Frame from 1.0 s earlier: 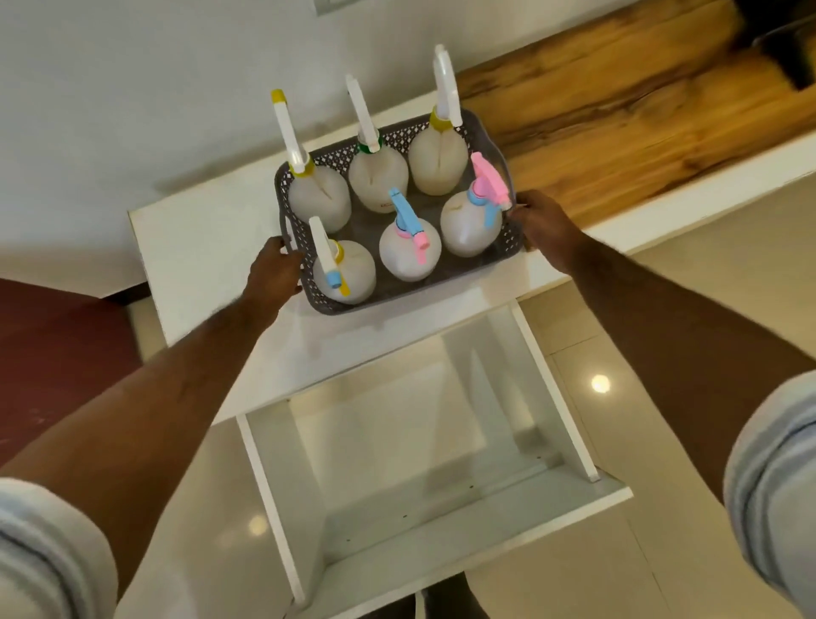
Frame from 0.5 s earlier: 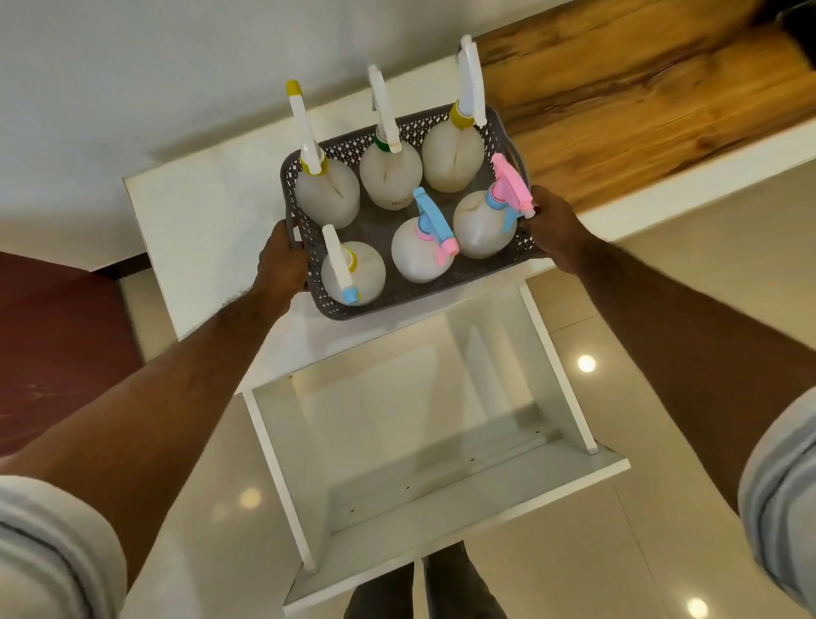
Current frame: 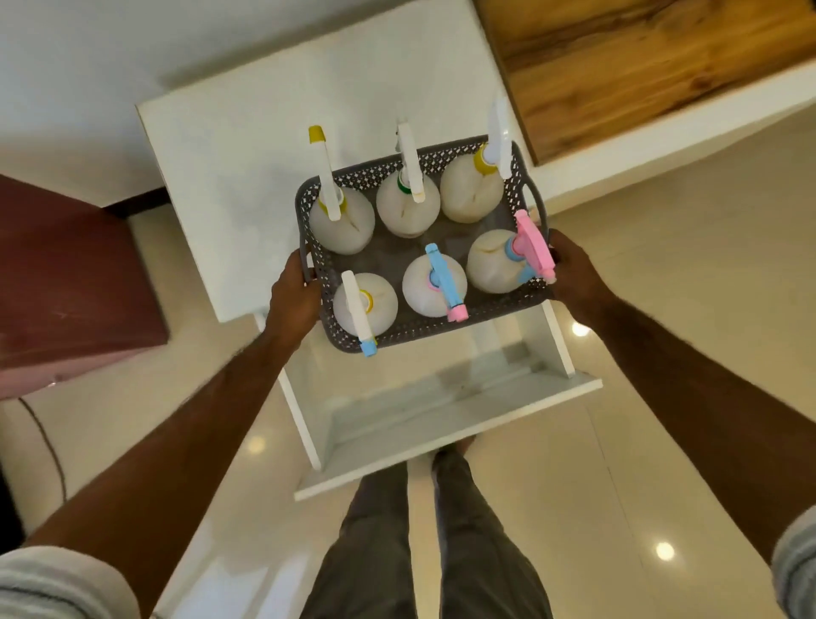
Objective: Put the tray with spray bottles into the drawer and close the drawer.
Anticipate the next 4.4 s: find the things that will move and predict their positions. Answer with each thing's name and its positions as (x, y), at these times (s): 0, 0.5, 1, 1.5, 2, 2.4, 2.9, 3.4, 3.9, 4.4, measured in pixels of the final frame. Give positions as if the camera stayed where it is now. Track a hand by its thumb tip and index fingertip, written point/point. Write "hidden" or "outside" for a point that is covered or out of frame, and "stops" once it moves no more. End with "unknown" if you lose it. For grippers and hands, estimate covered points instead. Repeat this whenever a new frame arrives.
gray tray with six spray bottles: (422, 245) (437, 353) (419, 333) (413, 332) (411, 332) (414, 333) (414, 333) (414, 333) (414, 333) hidden
white drawer: (421, 373) (421, 373) (421, 373) (421, 373) (421, 373) (421, 373) (417, 354) (405, 329) (389, 290) (380, 269)
left hand: (330, 277)/(321, 253) (350, 383)/(335, 355) (356, 367)/(347, 350) (357, 364)/(346, 346) (357, 362)/(346, 346) (355, 412)/(339, 394) (400, 463)/(366, 423) (382, 417)/(350, 349) (347, 340)/(318, 265) (322, 288)/(309, 234)
right hand: (523, 263)/(523, 240) (534, 365)/(534, 327) (482, 342)/(494, 315) (479, 340)/(484, 316) (480, 347)/(482, 319) (505, 383)/(508, 351) (483, 428)/(497, 372) (466, 381)/(468, 317) (441, 303)/(430, 228) (449, 236)/(423, 197)

